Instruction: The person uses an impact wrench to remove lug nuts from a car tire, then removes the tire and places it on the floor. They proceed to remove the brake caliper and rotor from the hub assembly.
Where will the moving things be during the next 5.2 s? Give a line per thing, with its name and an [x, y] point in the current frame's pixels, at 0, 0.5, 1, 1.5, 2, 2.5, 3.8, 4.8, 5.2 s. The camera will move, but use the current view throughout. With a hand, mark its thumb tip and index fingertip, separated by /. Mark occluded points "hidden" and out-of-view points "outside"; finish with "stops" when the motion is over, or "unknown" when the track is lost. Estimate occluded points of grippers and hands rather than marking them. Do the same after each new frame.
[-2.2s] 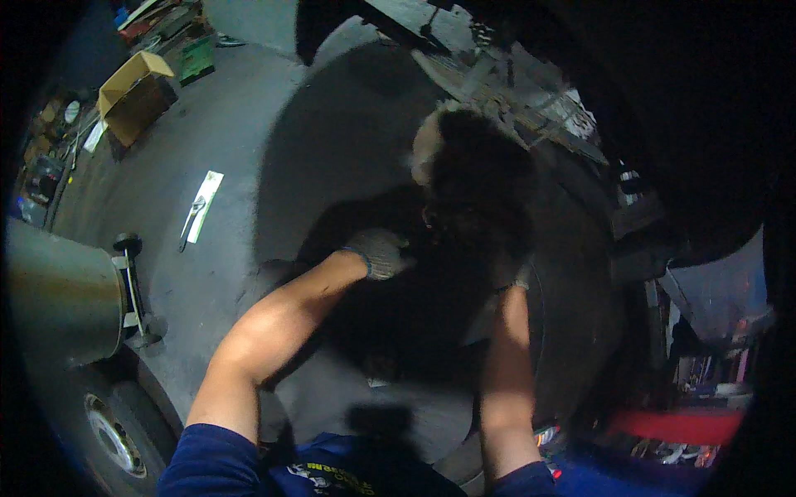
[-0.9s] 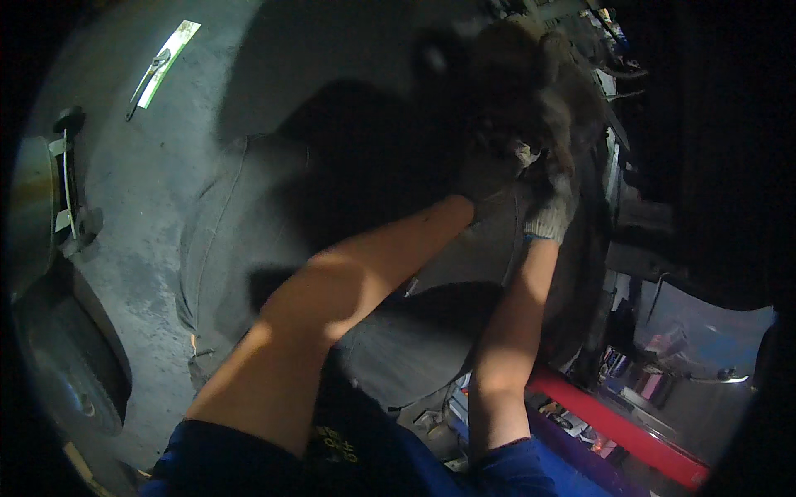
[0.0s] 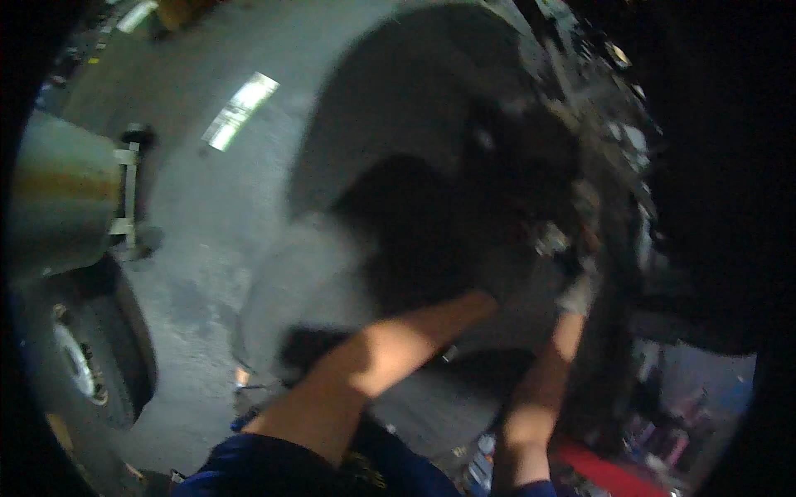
left hand: [531, 265]/[525, 246] [531, 278]/[530, 263] [455, 292]/[449, 279] [355, 302]/[344, 296] unknown
right hand: [585, 248]/[583, 235] [577, 256]/[577, 239] [564, 223]/[570, 208] [567, 254]/[575, 235] outside/[403, 479] [575, 341]/[553, 335] unknown

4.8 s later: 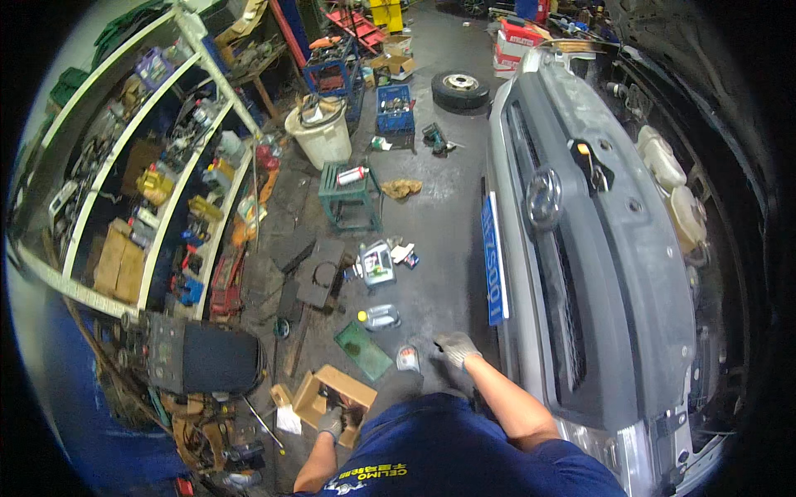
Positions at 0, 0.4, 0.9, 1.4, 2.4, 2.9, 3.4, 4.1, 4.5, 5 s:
left hand: [340, 409]/[344, 418] [330, 312]/[332, 318] [343, 238]/[343, 239] [375, 148]/[373, 148] [410, 108]/[407, 115] [407, 39]/[406, 44] [399, 64]/[396, 69] [402, 42]/[402, 45] [404, 31]/[404, 33] [404, 36]/[408, 37]
right hand: [436, 343]/[436, 341] [436, 255]/[435, 262] [435, 152]/[436, 159] [469, 122]/[468, 126] [499, 85]/[498, 88] [479, 66]/[479, 69] [456, 51]/[459, 55] [464, 40]/[466, 43] [458, 22]/[457, 23] [438, 18]/[439, 20]

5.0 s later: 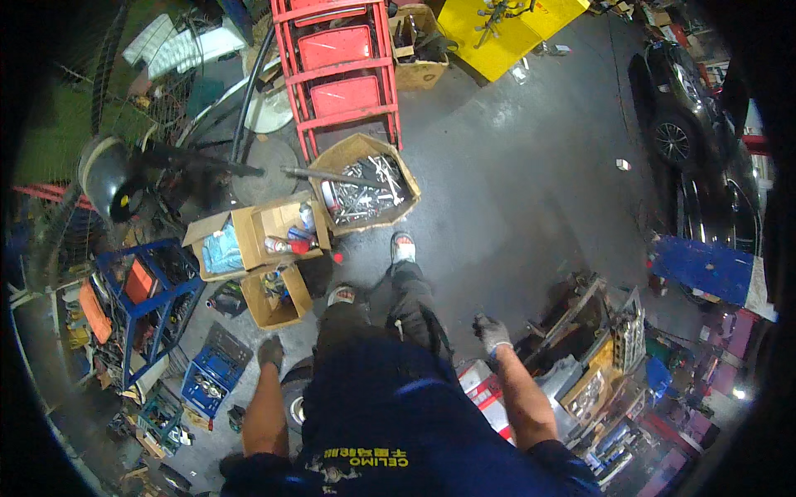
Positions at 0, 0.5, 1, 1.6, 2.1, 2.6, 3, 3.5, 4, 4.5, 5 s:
steel combination wrench: hidden hidden hidden hidden hidden hidden hidden [380, 177] [392, 201] [388, 257] [347, 325]
steel combination wrench: hidden hidden hidden hidden hidden hidden hidden hidden [376, 209] [397, 257] [341, 304]
left hand: [278, 333]/[284, 343] [358, 306]/[353, 299] [400, 295]/[412, 299] [402, 265]/[408, 268] [398, 261]/[404, 262] [398, 261]/[404, 264] [400, 263]/[407, 265] [404, 262]/[409, 262] [388, 245]/[381, 238] [390, 264]/[393, 261] [356, 337]/[359, 330]
right hand: [478, 322]/[475, 321] [480, 271]/[475, 266] [397, 222]/[398, 218] [375, 220]/[373, 215] [372, 216]/[379, 206] [384, 187]/[389, 183] [379, 169]/[386, 168] [378, 180]/[382, 178] [389, 204]/[386, 199] [396, 251]/[393, 246] [347, 308]/[350, 311]

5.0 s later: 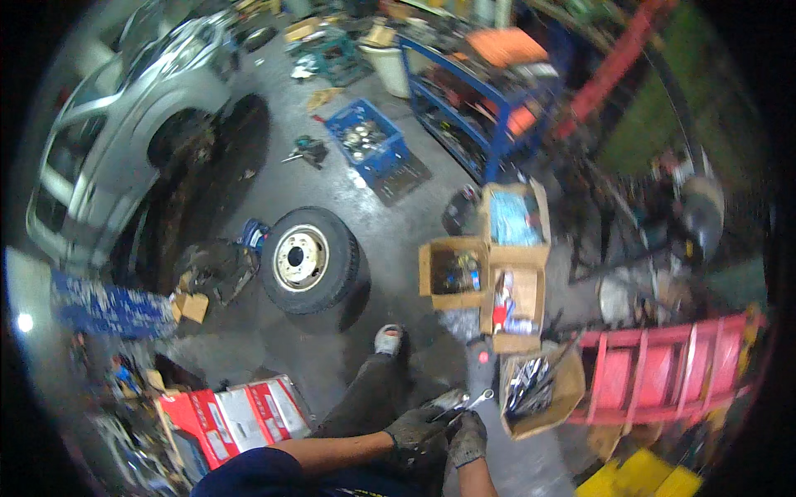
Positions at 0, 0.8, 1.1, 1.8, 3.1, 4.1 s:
steel combination wrench: [450, 408] [222, 228] [215, 213] [182, 164] hidden [208, 135]
steel combination wrench: [473, 404] [325, 191] [316, 128] [269, 101] hidden [208, 128]
left hand: [443, 425]/[443, 421] [225, 228]/[235, 237] [220, 207]/[228, 214] [187, 157]/[190, 162] [201, 136]/[201, 133] [202, 132]/[203, 134]
right hand: [467, 410]/[462, 409] [323, 197]/[330, 204] [313, 132]/[323, 136] [268, 102]/[274, 103] [208, 126]/[210, 127] [210, 127]/[213, 124]

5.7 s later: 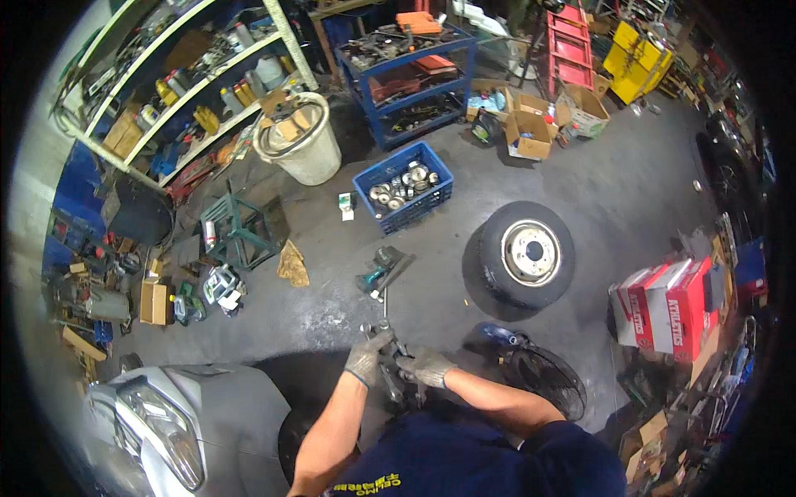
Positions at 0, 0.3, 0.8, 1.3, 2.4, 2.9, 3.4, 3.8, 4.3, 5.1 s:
steel combination wrench: [372, 338] [400, 277] [459, 148] [484, 77] [571, 81] [596, 99] [608, 133] [616, 137] [611, 130] [602, 131]
steel combination wrench: [396, 348] [419, 294] [468, 160] [488, 81] [574, 82] [598, 100] [608, 133] [617, 136] [611, 129] [602, 130]
left hand: [385, 337]/[386, 338] [415, 272]/[421, 280] [472, 150]/[481, 164] [491, 74]/[492, 80] [582, 84]/[576, 91] [601, 99]/[597, 103] [609, 131]/[609, 135] [615, 136]/[615, 138] [611, 128]/[612, 130] [604, 127]/[605, 133]
right hand: [397, 365]/[399, 364] [407, 321]/[409, 316] [459, 187]/[454, 193] [562, 148]/[555, 159] [638, 149]/[636, 154] [651, 124]/[650, 128] [601, 112]/[600, 115] [581, 131]/[579, 132] [571, 131]/[572, 135] [595, 117]/[595, 120]

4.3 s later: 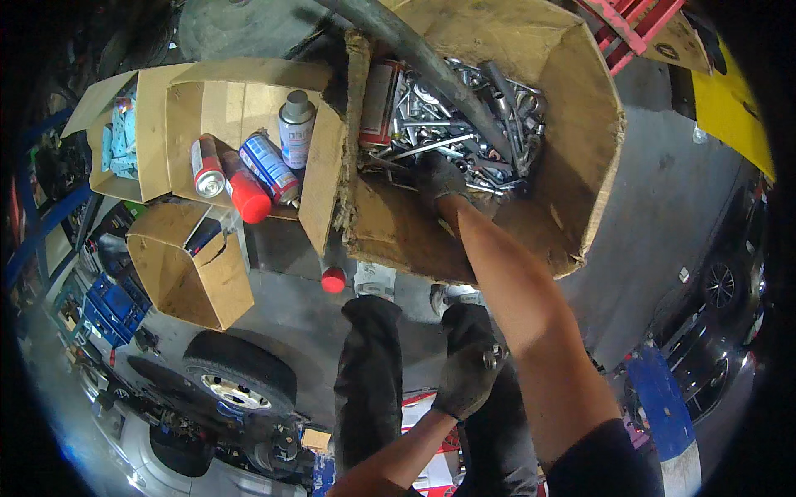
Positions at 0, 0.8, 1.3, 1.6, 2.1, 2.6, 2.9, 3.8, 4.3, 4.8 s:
steel combination wrench: [490, 359] [464, 327] [458, 328] [452, 322] [450, 334] [451, 345] [459, 346] [461, 337] stops
steel combination wrench: [498, 353] [470, 321] [465, 321] [458, 315] [457, 330] [459, 340] [467, 340] [469, 330] stops
shiny combination wrench: hidden [497, 185] [521, 176] [518, 187] [460, 314] [460, 324] [470, 325] [471, 316] stops
left hand: [500, 354]/[499, 354] [485, 327]/[479, 323] [482, 325]/[478, 331] [476, 325]/[473, 331] [457, 319]/[459, 311] [464, 311]/[465, 312] [478, 314]/[478, 318] [474, 303]/[475, 307] [480, 307]/[484, 318] [478, 308]/[481, 314]
right hand: [415, 166]/[424, 166] [512, 244]/[505, 242] [521, 239]/[515, 235] [520, 244]/[512, 242] [497, 335]/[488, 325] [513, 148]/[513, 136] [487, 155]/[496, 127] [464, 169]/[464, 149] [435, 109]/[434, 85] [498, 122]/[511, 109]

